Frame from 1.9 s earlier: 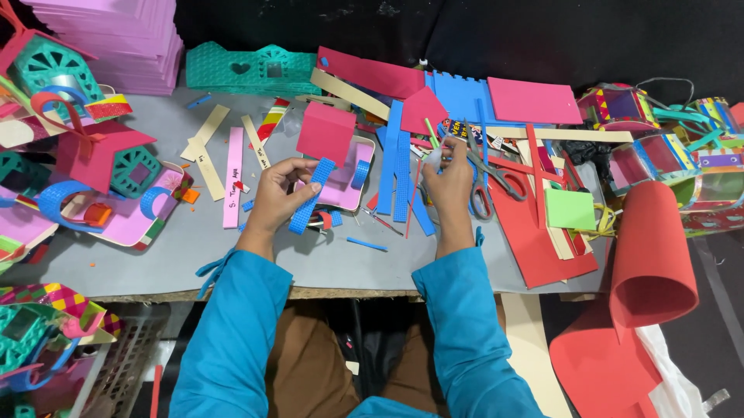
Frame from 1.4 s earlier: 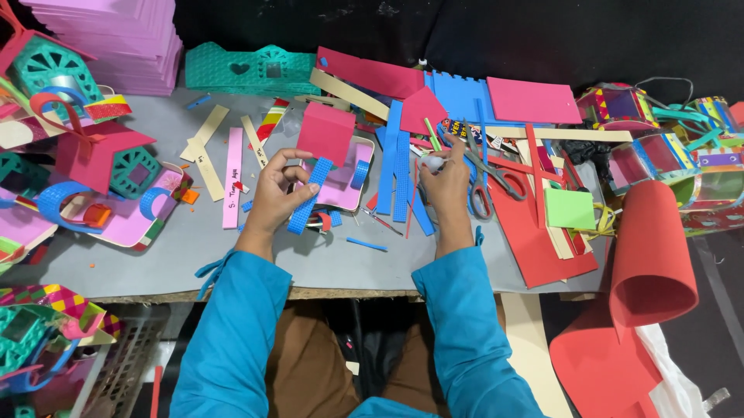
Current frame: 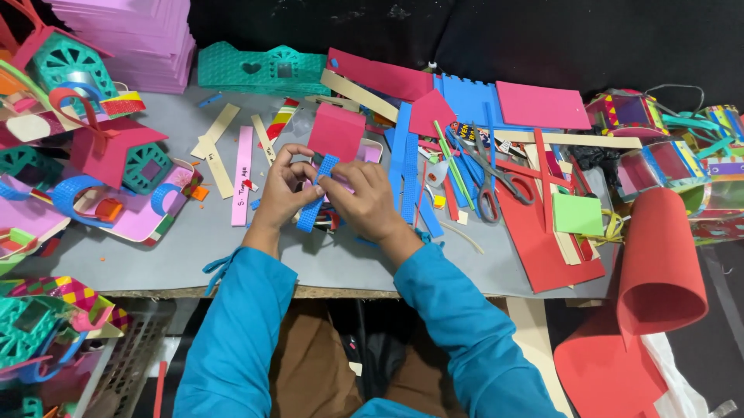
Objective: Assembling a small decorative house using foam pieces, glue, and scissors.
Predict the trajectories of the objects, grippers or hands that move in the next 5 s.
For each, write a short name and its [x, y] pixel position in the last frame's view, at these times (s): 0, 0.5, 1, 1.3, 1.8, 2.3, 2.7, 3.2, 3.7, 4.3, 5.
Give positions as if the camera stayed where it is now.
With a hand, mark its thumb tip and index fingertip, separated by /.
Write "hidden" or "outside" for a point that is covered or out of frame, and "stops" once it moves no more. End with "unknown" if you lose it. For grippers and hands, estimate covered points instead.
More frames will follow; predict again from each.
foam house with red roof on pink base: [341, 153] [339, 164] stops
textured blue foam strip: [316, 193] [354, 181] [365, 183] [359, 189] [354, 191] [358, 188] [356, 189] stops
left hand: [329, 191]/[313, 154] [311, 178]/[307, 163] [327, 186]/[314, 157] [327, 189]/[315, 173] [335, 184]/[330, 186] stops
right hand: [327, 180]/[322, 181] [362, 160]/[356, 153] [358, 166]/[358, 161] [352, 174]/[352, 170] [349, 177]/[349, 167] [354, 172]/[352, 165] stops

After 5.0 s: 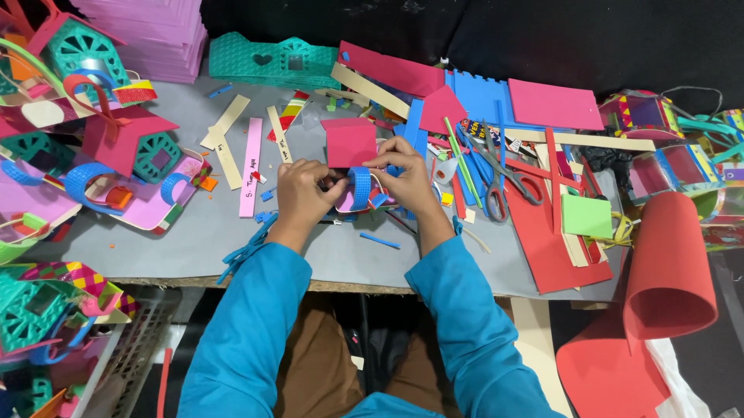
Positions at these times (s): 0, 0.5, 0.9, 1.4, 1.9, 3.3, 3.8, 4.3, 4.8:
foam house with red roof on pink base: [353, 164] [354, 167] [348, 169] [344, 173] [345, 171] [375, 133] [359, 157] stops
textured blue foam strip: [360, 186] [341, 187] [320, 180] [314, 177] [310, 168] [364, 87] [327, 142] stops
left hand: [343, 183]/[336, 180] [318, 179]/[321, 169] [312, 168]/[318, 158] [276, 149]/[299, 137] [278, 169]/[309, 133] [301, 174]/[297, 158] [269, 157]/[262, 137] [269, 153]/[254, 137] [264, 153]/[244, 139]
right hand: [364, 168]/[365, 160] [381, 157]/[379, 144] [364, 168]/[369, 139] [369, 172]/[373, 141] [378, 156]/[381, 154] [422, 140]/[422, 146] [388, 155]/[393, 150] [384, 159]/[383, 159] [396, 155]/[394, 157]

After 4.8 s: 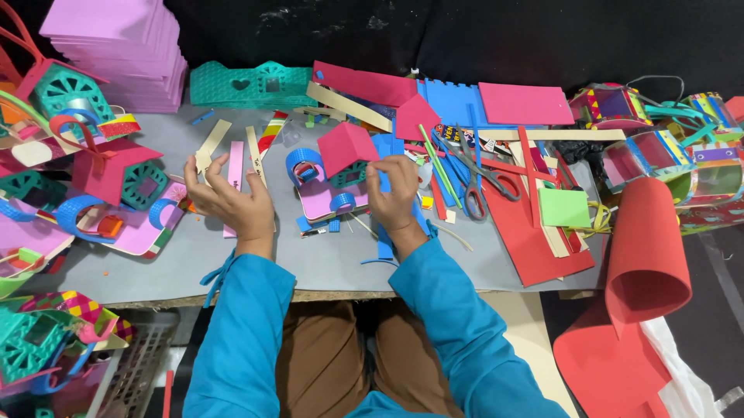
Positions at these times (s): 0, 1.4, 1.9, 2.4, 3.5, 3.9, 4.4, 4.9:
foam house with red roof on pink base: [337, 171] [340, 184] [340, 189] [340, 189] [336, 168] [341, 183] [338, 186] [322, 153]
textured blue foam strip: [302, 158] [305, 171] [302, 183] [303, 182] [325, 199] [332, 206] [341, 212] [351, 165]
scissors with gray and red handles: [477, 172] [477, 172] [477, 172] [477, 172] [477, 172] [475, 172] [490, 155] [481, 132]
long narrow red foam strip: [529, 175] [543, 138] [478, 155] [478, 155] [478, 155] [478, 155] [487, 142] [475, 143]
left hand: [246, 172]/[225, 161] [302, 199]/[297, 155] [325, 202]/[297, 154] [329, 202]/[307, 155] [340, 159]/[310, 128] [262, 152]/[267, 122] [311, 224]/[338, 144] [305, 189]/[300, 129]
right hand: [369, 164]/[369, 166] [530, 151]/[529, 153] [498, 147]/[518, 133] [493, 147]/[496, 139] [498, 174]/[496, 171] [498, 189]/[498, 183] [487, 176]/[491, 177] [493, 160]/[472, 153]

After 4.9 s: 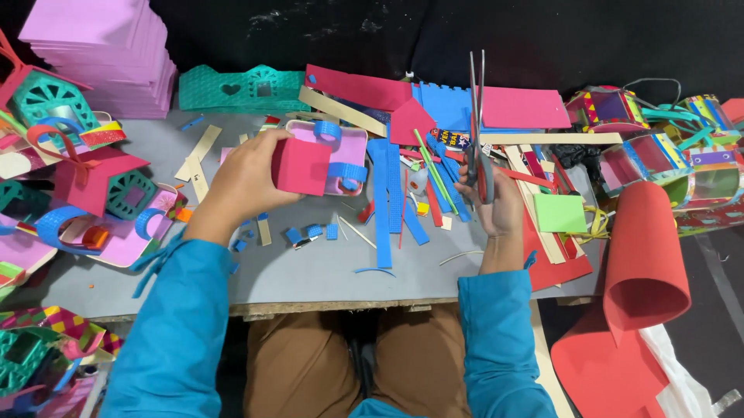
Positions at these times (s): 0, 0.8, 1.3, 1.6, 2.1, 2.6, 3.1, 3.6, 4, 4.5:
foam house with red roof on pink base: [316, 160] [305, 134] [309, 139] [313, 139] [324, 143] [333, 149] stops
textured blue foam strip: [346, 173] [329, 129] [335, 131] [339, 130] [352, 136] [363, 143] stops
scissors with gray and red handles: [479, 142] [389, 208] [385, 205] [385, 208] [381, 205] stops
long narrow red foam strip: [473, 149] [451, 152] stops
left hand: [298, 198]/[293, 137] [312, 177]/[265, 140] [318, 181]/[272, 141] [322, 182]/[275, 141] [331, 185]/[286, 145] [338, 190]/[297, 147] stops
right hand: [491, 167]/[469, 160] [389, 229]/[390, 220] [388, 228]/[390, 223] [385, 229]/[388, 220] [383, 227]/[384, 219] [383, 224]/[384, 217] [380, 225]/[380, 223] [380, 225]/[383, 224] [379, 223]/[384, 224] [380, 227]/[389, 229]

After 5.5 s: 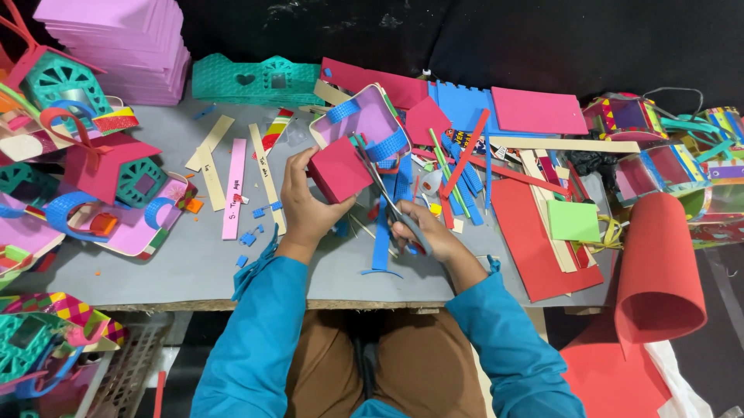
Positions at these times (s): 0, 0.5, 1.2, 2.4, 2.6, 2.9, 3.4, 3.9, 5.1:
foam house with red roof on pink base: [351, 146] [346, 144] [345, 145] [356, 152] [349, 145] [307, 138] [344, 169] [342, 168] [342, 192]
textured blue foam strip: [387, 146] [379, 143] [378, 144] [389, 156] [385, 148] [337, 128] [371, 173] [365, 174] [313, 193]
scissors with gray and red handles: [386, 196] [385, 199] [384, 201] [382, 191] [382, 193] [410, 210] [536, 145] [504, 163] [505, 168]
left hand: [352, 189]/[315, 145] [349, 187]/[310, 144] [349, 188]/[311, 143] [358, 193]/[326, 149] [348, 189]/[313, 143] [316, 176]/[262, 130] [301, 170]/[313, 150] [337, 186]/[299, 139] [279, 170]/[296, 133]
right hand: [390, 225]/[388, 226] [390, 226]/[389, 228] [387, 229]/[392, 230] [386, 227]/[395, 229] [388, 228]/[390, 227] [408, 242]/[403, 210] [501, 177]/[546, 172] [492, 189]/[511, 188] [373, 169]/[377, 166]

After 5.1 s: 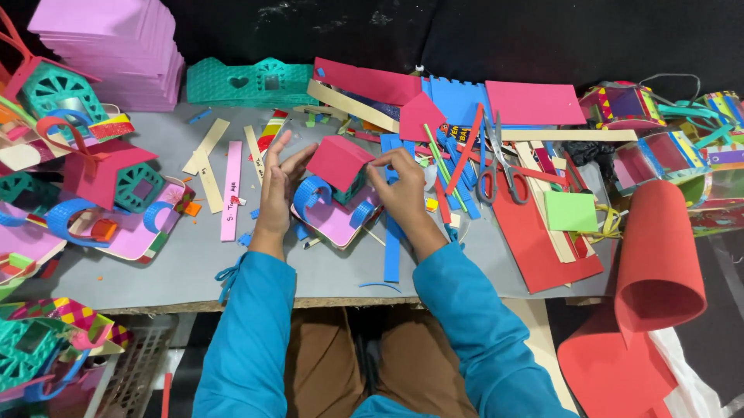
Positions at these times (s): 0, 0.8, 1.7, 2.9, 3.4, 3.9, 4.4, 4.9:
foam house with red roof on pink base: [337, 189] [341, 185] [344, 187] [347, 170] stops
textured blue foam strip: [309, 192] [321, 197] [316, 197] [315, 160] [318, 161] [314, 161] stops
left hand: [273, 169]/[290, 133] [318, 185]/[311, 162] [312, 182]/[311, 164] [302, 174]/[296, 147] [303, 176]/[314, 157] [303, 175]/[296, 146] [306, 174]/[282, 143] [294, 168]/[278, 147]
right hand: [368, 166]/[372, 163] [363, 194]/[373, 191] [395, 182]/[395, 190] [347, 207]/[342, 167] [370, 189]/[375, 153] [355, 223]/[355, 198] [369, 191]/[364, 180] [473, 163]/[476, 152]

